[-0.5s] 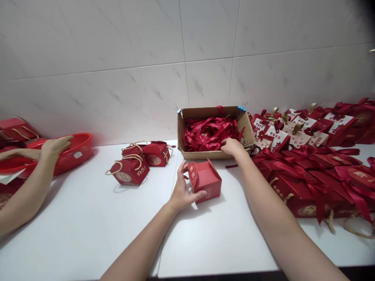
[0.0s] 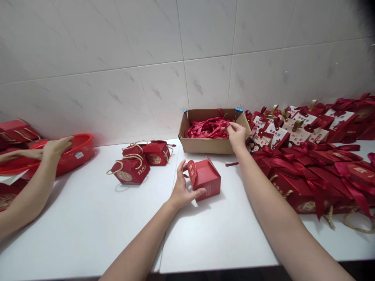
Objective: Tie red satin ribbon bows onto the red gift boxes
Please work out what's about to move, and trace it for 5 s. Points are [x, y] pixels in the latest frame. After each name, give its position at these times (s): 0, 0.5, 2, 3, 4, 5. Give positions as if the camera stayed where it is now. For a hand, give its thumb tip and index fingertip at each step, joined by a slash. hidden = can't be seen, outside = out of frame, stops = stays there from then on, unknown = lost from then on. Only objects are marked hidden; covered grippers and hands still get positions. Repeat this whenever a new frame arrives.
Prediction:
red square gift box: [204, 179] [202, 177] [184, 179] [200, 180] stops
red satin ribbon: [221, 125] [296, 103] [204, 176] [235, 186] stops
left hand: [204, 189]/[185, 160] [201, 184]/[185, 162] [174, 142]/[173, 153] [202, 163]/[203, 162] [200, 162]/[204, 165] [200, 161]/[202, 165]
right hand: [227, 124]/[224, 123] outside/[339, 94] [200, 139]/[194, 138] [218, 161]/[223, 162] [216, 160]/[222, 157] [214, 156]/[221, 150]

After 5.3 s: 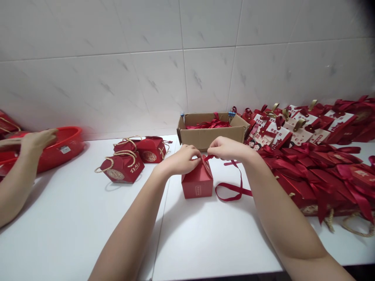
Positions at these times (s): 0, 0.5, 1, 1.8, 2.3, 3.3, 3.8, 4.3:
red satin ribbon: [233, 188] [233, 188] [221, 184] [218, 182] [218, 184] [217, 184] [195, 164] hidden
left hand: [200, 161]/[203, 163] [201, 159]/[200, 162] [196, 138]/[193, 146] [184, 175]/[176, 182] [186, 174]/[179, 183] [180, 163]/[178, 167] [144, 124]/[145, 125] unknown
right hand: [213, 155]/[220, 151] [211, 159]/[216, 164] [198, 141]/[193, 148] [186, 157]/[193, 166] [187, 166]/[191, 175] [181, 161]/[186, 171] [213, 175]/[213, 165] [213, 183]/[204, 169]

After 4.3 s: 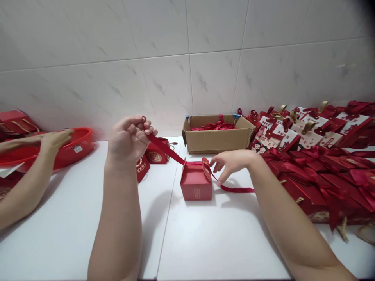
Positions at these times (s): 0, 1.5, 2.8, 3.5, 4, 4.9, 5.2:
red square gift box: [196, 182] [198, 180] [202, 204] [200, 207] [204, 208] stops
red satin ribbon: hidden [195, 164] [202, 182] [199, 186] [220, 170] stops
right hand: [218, 183]/[209, 170] [237, 134]/[229, 131] [246, 123]/[238, 126] [239, 124]/[236, 130] [203, 136]/[201, 140] [211, 132]/[205, 145] [208, 142]/[209, 155]

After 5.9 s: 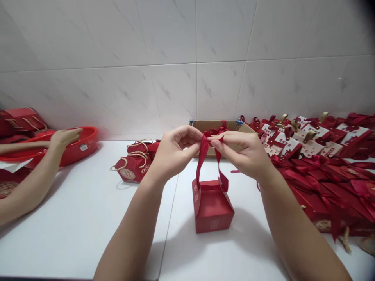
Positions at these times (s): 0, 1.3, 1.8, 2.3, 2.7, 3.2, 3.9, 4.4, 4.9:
red satin ribbon: [205, 148] [210, 187] [209, 191] [211, 196] [210, 191] [210, 192] [206, 192] [209, 192] [209, 190]
left hand: [204, 144]/[206, 143] [144, 196]/[144, 193] [142, 196]/[142, 194] [196, 201]/[195, 184] [208, 200]/[205, 187] [208, 201]/[204, 189] [207, 201]/[204, 190] [205, 196]/[195, 181] [211, 193]/[206, 180]
right hand: [216, 143]/[210, 150] [278, 184]/[284, 193] [286, 187]/[294, 195] [230, 205]/[221, 180] [219, 204]/[208, 184] [216, 212]/[207, 191] [214, 216]/[210, 200] [220, 194]/[217, 181] [218, 189]/[229, 191]

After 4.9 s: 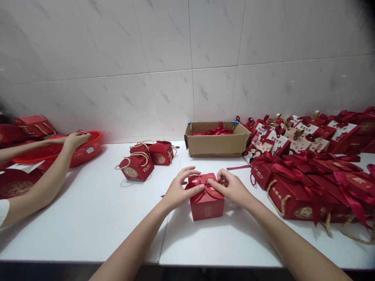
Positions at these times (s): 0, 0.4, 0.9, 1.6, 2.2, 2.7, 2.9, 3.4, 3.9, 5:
red square gift box: [206, 197] [207, 198] [207, 197] [205, 197] [205, 199] [213, 202] [213, 202] [215, 202] [216, 204] [213, 203]
red satin ribbon: [203, 183] [205, 183] [205, 184] [205, 184] [206, 187] [213, 187] [214, 187] [216, 184] [218, 180] [210, 178]
left hand: [204, 185]/[201, 174] [207, 183]/[205, 181] [191, 171]/[186, 184] [192, 188]/[178, 194] [192, 187]/[181, 193] [198, 192]/[184, 195] [199, 192]/[183, 194] [196, 172]/[193, 177] [220, 170]/[219, 174] [212, 164]/[215, 170]
right hand: [210, 181]/[221, 184] [211, 181]/[221, 184] [214, 175]/[225, 188] [216, 177]/[223, 184] [223, 187]/[229, 194] [229, 179]/[225, 178] [230, 179]/[225, 175] [229, 176]/[223, 168] [221, 181]/[217, 172] [208, 186]/[208, 194]

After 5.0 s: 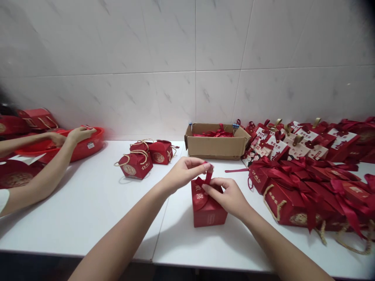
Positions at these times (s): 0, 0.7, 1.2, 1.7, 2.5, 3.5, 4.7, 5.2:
red square gift box: [209, 205] [207, 205] [206, 205] [206, 205] [204, 207] [199, 213] stops
red satin ribbon: [207, 180] [206, 182] [203, 182] [204, 185] [203, 185] [206, 193] [203, 195] [202, 198]
left hand: [209, 166]/[212, 172] [205, 188]/[200, 184] [205, 190]/[200, 189] [203, 188]/[199, 191] [200, 181]/[203, 183] [201, 193]/[202, 193] [198, 191]/[198, 191] [196, 196]/[195, 194]
right hand: [204, 188]/[204, 195] [206, 184]/[204, 190] [209, 185]/[211, 178] [206, 191]/[202, 188] [206, 183]/[202, 192] [211, 190]/[205, 185] [205, 194]/[202, 195] [207, 198]/[202, 200]

